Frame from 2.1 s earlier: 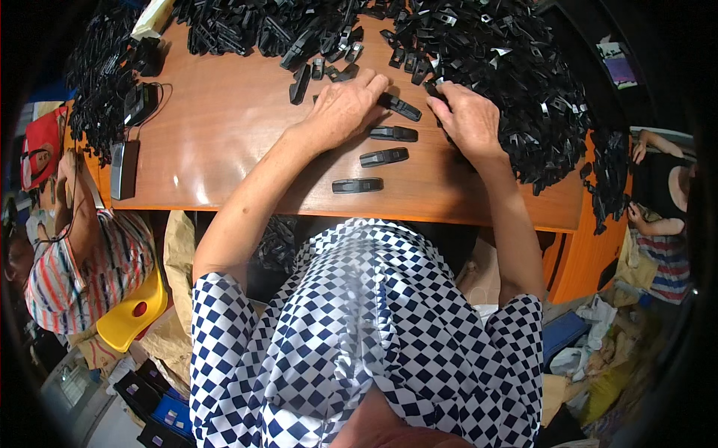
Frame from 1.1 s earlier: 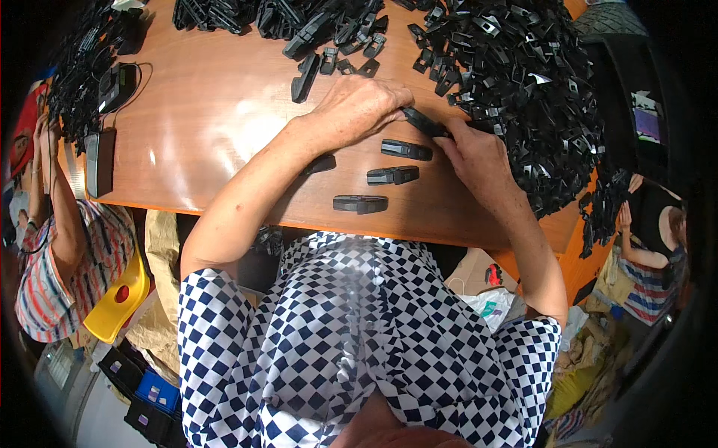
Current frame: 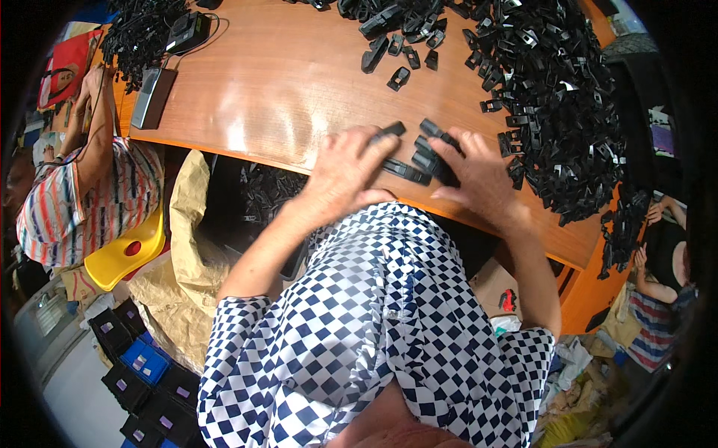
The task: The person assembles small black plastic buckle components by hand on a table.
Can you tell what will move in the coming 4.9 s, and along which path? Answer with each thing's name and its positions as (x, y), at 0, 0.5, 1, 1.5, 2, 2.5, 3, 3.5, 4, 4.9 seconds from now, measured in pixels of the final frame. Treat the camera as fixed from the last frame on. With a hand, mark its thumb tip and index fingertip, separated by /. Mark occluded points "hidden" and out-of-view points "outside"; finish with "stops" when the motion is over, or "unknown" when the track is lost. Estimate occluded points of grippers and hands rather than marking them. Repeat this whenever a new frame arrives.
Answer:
black plastic buckle: (374, 54) (374, 54) (383, 58) (418, 132) (415, 137) (417, 136) (418, 137) (409, 144) stops
small black buckle clip: (398, 78) (398, 78) (398, 76) (455, 136) (458, 133) (442, 140) hidden hidden hidden hidden
black plastic buckle: hidden hidden hidden hidden hidden hidden (384, 25) (362, 25) (384, 94) (421, 118)
small black buckle clip: hidden hidden hidden hidden hidden hidden hidden (482, 86) (446, 123) (440, 125)
left hand: (394, 202)/(393, 137) (278, 219)/(261, 200) (380, 52)/(366, 51) (401, 141)/(405, 129) (393, 143)/(393, 125) (400, 146)/(397, 129) (399, 143)/(397, 127) (369, 34)/(355, 25) (368, 85)/(387, 74) (407, 122)/(408, 107)
right hand: (439, 188)/(433, 141) (297, 219)/(271, 189) (409, 82)/(403, 66) (454, 142)/(449, 133) (454, 139)/(458, 130) (437, 154)/(443, 143) (437, 147)/(443, 137) (485, 110)/(483, 105) (443, 120)/(450, 118) (438, 133)/(453, 132)

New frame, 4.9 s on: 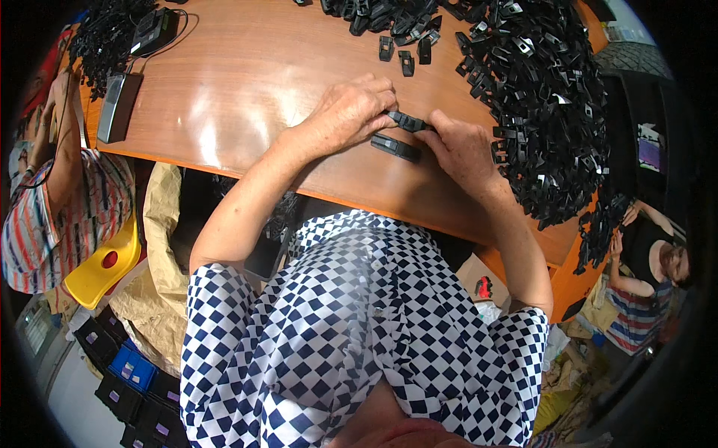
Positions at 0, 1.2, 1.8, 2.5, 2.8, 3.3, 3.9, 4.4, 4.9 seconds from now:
black plastic buckle: (405, 121) (382, 132) stops
black plastic buckle: hidden hidden (390, 84) (411, 112) (406, 109) (397, 119) stops
black plastic buckle: hidden hidden hidden hidden hidden hidden hidden (377, 72) (410, 91)
small black buckle clip: hidden hidden hidden hidden hidden hidden hidden (393, 78) (439, 91)
left hand: (389, 122)/(390, 106) (400, 23)/(394, 16) (376, 67)/(397, 61) (394, 111)/(393, 96) (393, 114)/(393, 99) outside (325, 3)/outside (355, 69)/(364, 57) (392, 88)/(390, 77)
right hand: (420, 134)/(436, 133) (465, 75)/(462, 64) (429, 125)/(433, 116) (429, 130)/(442, 130) (409, 121)/(424, 116) (435, 50)/(433, 47) (386, 90)/(380, 63) (393, 90)/(401, 78) (435, 98)/(440, 94)

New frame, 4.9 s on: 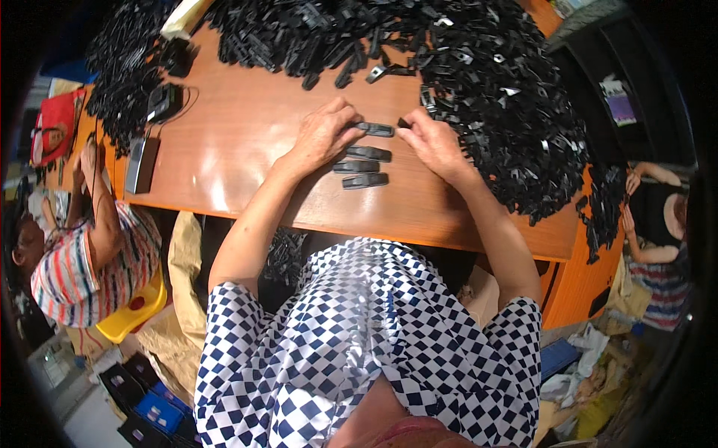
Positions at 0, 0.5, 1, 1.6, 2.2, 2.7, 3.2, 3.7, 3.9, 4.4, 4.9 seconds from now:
black plastic buckle: (368, 153) (368, 153) (368, 153) (368, 153) (368, 153) (368, 153) (354, 143) hidden hidden hidden hidden
black plastic buckle: (374, 130) (367, 132) (368, 133) (368, 133) (368, 133) (368, 133) (354, 128) hidden hidden hidden hidden
small black buckle clip: (376, 73) (376, 73) (372, 68) (370, 67) (369, 101) hidden hidden hidden hidden hidden hidden
bunch of black buckle bodies: hidden hidden hidden hidden hidden hidden hidden hidden hidden (319, 48) (306, 77)
left hand: (360, 131)/(357, 122) (359, 138)/(356, 128) (353, 78)/(341, 63) (353, 95)/(365, 85) (342, 105)/(338, 95) (345, 106)/(343, 96) (385, 233)/(386, 221) (290, 229)/(285, 221) (295, 209)/(289, 203) (360, 82)/(353, 42) (339, 107)/(332, 73)
right hand: (400, 130)/(406, 126) (381, 142)/(391, 131) (365, 74)/(388, 76) (369, 72)/(378, 62) (373, 107)/(387, 99) (357, 110)/(365, 97) (359, 118)/(358, 98) (267, 209)/(258, 186) (348, 117)/(346, 96) (390, 48)/(388, 32) (347, 89)/(349, 74)

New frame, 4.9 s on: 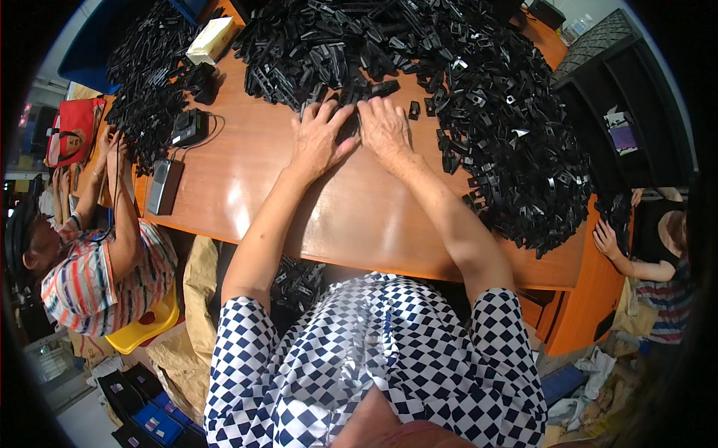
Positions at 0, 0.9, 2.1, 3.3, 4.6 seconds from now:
bunch of black buckle bodies: (325, 112) (311, 159) stops
black plastic buckle: hidden (372, 189) (358, 213) (383, 229) (381, 227)
small black buckle clip: hidden hidden (425, 197) (437, 193) (390, 229)
left hand: (355, 141)/(350, 108) (379, 205)/(377, 189) (342, 225)/(350, 205) (375, 235)/(372, 217) (372, 234)/(371, 220)
right hand: (363, 123)/(365, 108) (447, 157)/(458, 153) (436, 221)/(445, 213) (429, 200)/(444, 197) (384, 239)/(399, 231)

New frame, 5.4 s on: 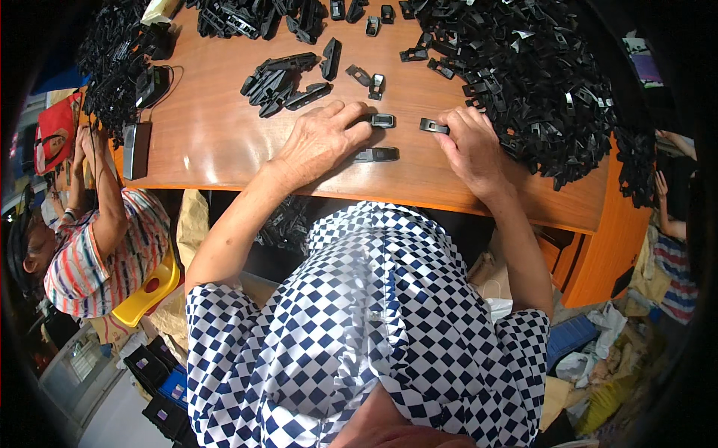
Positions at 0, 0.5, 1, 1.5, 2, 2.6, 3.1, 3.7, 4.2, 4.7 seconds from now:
small black buckle clip: (433, 127) (435, 133) (419, 132) hidden hidden hidden hidden hidden hidden hidden
black plastic buckle: (307, 96) (307, 96) (307, 96) (307, 96) (320, 97) (373, 102) (401, 99) (398, 98) (387, 116) (375, 122)
small black buckle clip: (377, 86) (377, 86) (377, 86) (377, 86) (385, 90) (425, 98) (432, 91) (421, 102) hidden hidden
black plastic buckle: (331, 58) (331, 58) (331, 58) (331, 58) (331, 58) (331, 58) (331, 58) (331, 58) (331, 58) (346, 54)
left hand: (362, 138)/(361, 127) (370, 137)/(367, 119) (372, 142)/(370, 127) (376, 142)/(374, 129) (315, 114)/(314, 102) (342, 106)/(365, 89) (401, 101)/(399, 85) (394, 103)/(393, 88) (383, 128)/(379, 114) (360, 69)/(350, 61)
right hand: (437, 135)/(441, 122) (440, 140)/(446, 130) (418, 142)/(426, 131) (403, 143)/(412, 134) (397, 94)/(393, 76) (430, 104)/(434, 94) (441, 99)/(447, 94) (431, 111)/(442, 107) (408, 98)/(414, 89) (387, 73)/(381, 63)

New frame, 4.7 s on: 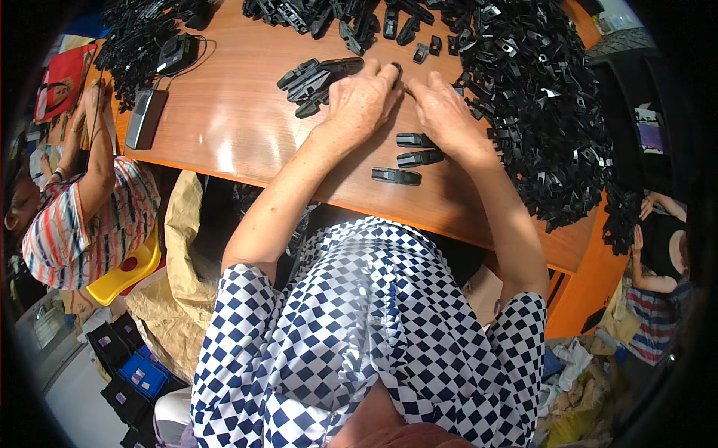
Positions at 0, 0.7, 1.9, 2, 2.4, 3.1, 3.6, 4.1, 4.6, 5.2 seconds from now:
black plastic buckle: (396, 176) (396, 176) (396, 176) (396, 176) (396, 176) (396, 176) (396, 176) (396, 176) (350, 208) hidden
black plastic buckle: (420, 158) (420, 158) (420, 158) (420, 158) (420, 158) (420, 158) (420, 158) (420, 158) (345, 185) hidden
black plastic buckle: (417, 140) (417, 140) (417, 140) (417, 140) (417, 140) (417, 140) (417, 140) (417, 140) (332, 168) hidden
black plastic buckle: (393, 74) (400, 122) (401, 119) (399, 118) (405, 120) (405, 120) (405, 120) (405, 120) (338, 147) hidden
small black buckle clip: (408, 90) (428, 118) (415, 124) (415, 124) hidden hidden hidden hidden hidden hidden
black plastic buckle: (342, 66) (342, 66) (342, 66) (342, 66) (355, 63) (398, 94) (406, 102) (407, 102) hidden hidden
small black buckle clip: hidden hidden hidden hidden (446, 69) (442, 102) (430, 107) hidden hidden hidden
left hand: (398, 89)/(389, 79) (384, 120)/(398, 108) (393, 125)/(389, 111) (392, 124)/(389, 110) (356, 72)/(360, 54) (389, 95)/(386, 78) (393, 105)/(390, 94) (389, 105)/(388, 96) (362, 209)/(374, 205) (303, 169)/(298, 162)
right hand: (419, 98)/(415, 88) (428, 111)/(420, 109) (421, 134)/(431, 130) (416, 132)/(426, 127) (450, 78)/(448, 65) (437, 107)/(445, 97) (427, 111)/(440, 110) (417, 108)/(427, 103) (346, 171)/(345, 142) (424, 106)/(424, 92)

